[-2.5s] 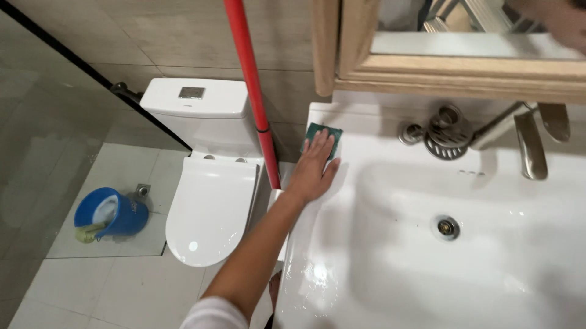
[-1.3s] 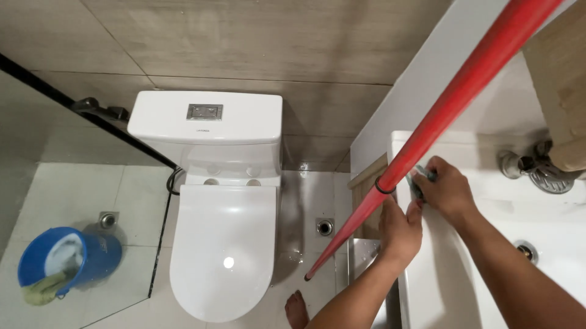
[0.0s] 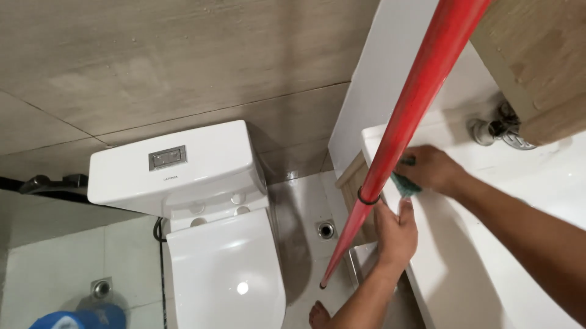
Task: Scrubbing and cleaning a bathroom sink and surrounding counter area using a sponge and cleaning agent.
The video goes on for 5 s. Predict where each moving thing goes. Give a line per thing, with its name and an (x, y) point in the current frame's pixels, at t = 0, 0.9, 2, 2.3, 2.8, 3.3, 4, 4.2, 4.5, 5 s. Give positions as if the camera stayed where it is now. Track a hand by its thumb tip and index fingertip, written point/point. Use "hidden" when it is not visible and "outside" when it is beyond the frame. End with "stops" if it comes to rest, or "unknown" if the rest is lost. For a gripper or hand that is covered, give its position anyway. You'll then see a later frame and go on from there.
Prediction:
green scouring pad: (406, 178) (410, 149) (407, 133) (375, 148) (388, 152) (441, 152) (390, 146) (391, 158) (389, 166) (391, 172)
left hand: (410, 197)/(378, 182) (404, 194)/(372, 180) (396, 194)/(369, 182) (395, 196)/(372, 183) (393, 195)/(369, 182) (392, 200)/(371, 189) (388, 193)/(374, 182) stops
right hand: (391, 154)/(404, 157) (390, 149)/(393, 139) (400, 135)/(417, 123) (381, 127)/(385, 125) (383, 140)/(388, 143) (373, 147)/(377, 148) (398, 168)/(391, 155) (401, 166)/(393, 150) (400, 178)/(389, 165) (398, 184)/(390, 168)

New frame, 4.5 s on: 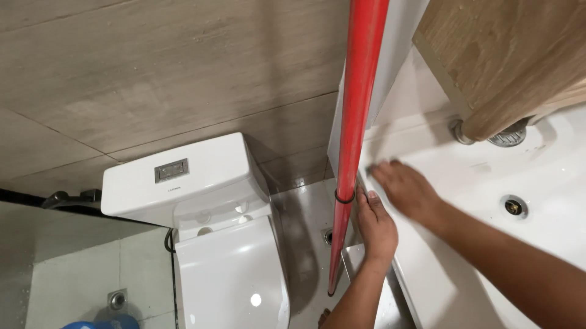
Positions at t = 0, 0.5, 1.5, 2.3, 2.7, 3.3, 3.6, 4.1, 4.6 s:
green scouring pad: (373, 171) (375, 176) (371, 180) (371, 168) (394, 131) (396, 136) (389, 140) (376, 148) (377, 161)
right hand: (383, 182)/(373, 170) (382, 187)/(373, 172) (379, 189)/(372, 174) (377, 177)/(372, 165) (369, 151)/(370, 150) (376, 141)/(384, 143) (356, 138)/(359, 139) (375, 156)/(374, 153) (384, 168)/(378, 162)

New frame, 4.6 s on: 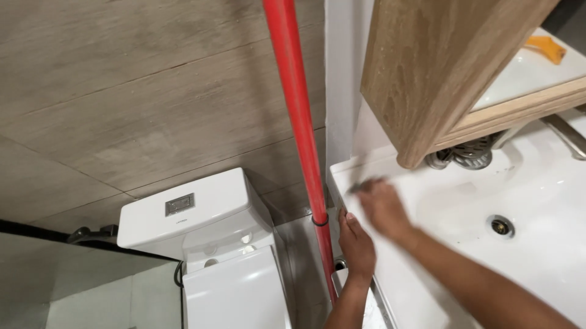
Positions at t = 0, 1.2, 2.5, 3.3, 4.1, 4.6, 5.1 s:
green scouring pad: (360, 187) (495, 325) (340, 195) outside outside outside outside
left hand: (349, 217)/(352, 206) (430, 270)/(407, 238) outside outside outside outside outside
right hand: (367, 193)/(361, 188) outside/(471, 305) (350, 221)/(334, 205) outside outside outside outside

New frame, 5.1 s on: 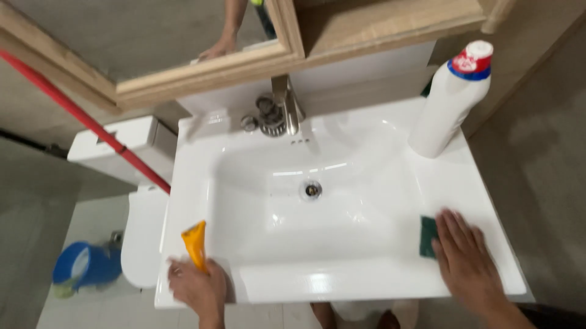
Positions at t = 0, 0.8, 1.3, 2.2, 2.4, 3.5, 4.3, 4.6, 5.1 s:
green scouring pad: (432, 238) (449, 174) (361, 99) (460, 172) (440, 122) (457, 226) (428, 199) stops
white cleaner bottle with red cap: (451, 102) (475, 89) (328, 185) (372, 101) (398, 92) (480, 104) (453, 112) stops
left hand: (206, 258)/(177, 256) (471, 131)/(440, 96) (366, 184)/(343, 167) (389, 109)/(370, 87) (412, 107)/(388, 83) (465, 148)/(427, 98) (289, 98)/(281, 103) (293, 127)/(296, 121) (288, 129)/(293, 121)
right hand: (435, 234)/(439, 206) (437, 188)/(461, 164) (348, 117)/(359, 105) (444, 188)/(461, 161) (424, 142)/(449, 118) (438, 242)/(452, 214) (309, 128)/(299, 132) (313, 111)/(303, 114) (293, 121)/(296, 108)

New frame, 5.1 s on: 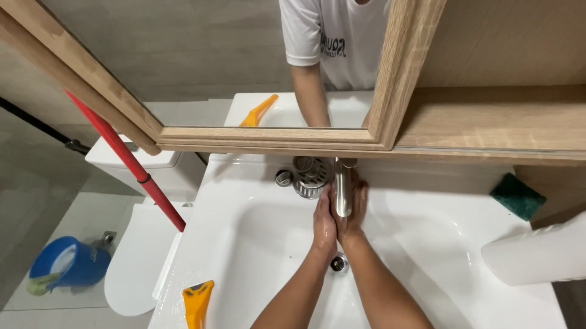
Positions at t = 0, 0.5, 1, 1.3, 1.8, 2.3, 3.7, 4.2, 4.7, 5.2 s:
left hand: (324, 196)/(329, 184) (329, 181)/(345, 177) (324, 194)/(344, 195) (323, 207)/(335, 204) (321, 163)/(339, 161) (326, 155)/(344, 161) (320, 196)/(336, 188) (317, 196)/(337, 188) (326, 175)/(343, 174) (338, 168)/(342, 160)
right hand: (330, 186)/(336, 173) (354, 186)/(346, 177) (365, 207)/(345, 200) (353, 212)/(342, 211) (337, 151)/(335, 156) (330, 161)/(326, 153) (382, 178)/(366, 176) (363, 199)/(343, 193) (351, 171)/(340, 166) (340, 166)/(339, 156)

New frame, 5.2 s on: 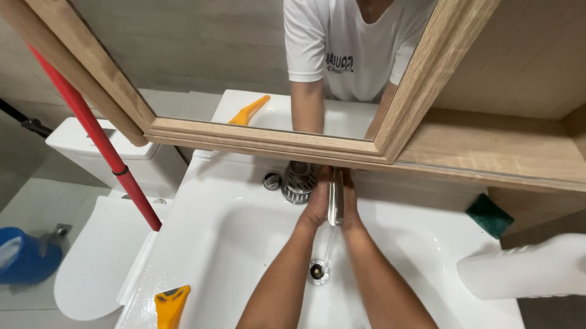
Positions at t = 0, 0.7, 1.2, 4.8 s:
left hand: (335, 177)/(338, 169) (333, 230)/(336, 226) (283, 270)/(274, 248) outside
right hand: (337, 175)/(336, 165) (333, 244)/(322, 239) (336, 264)/(345, 241) (195, 249)/(208, 232)

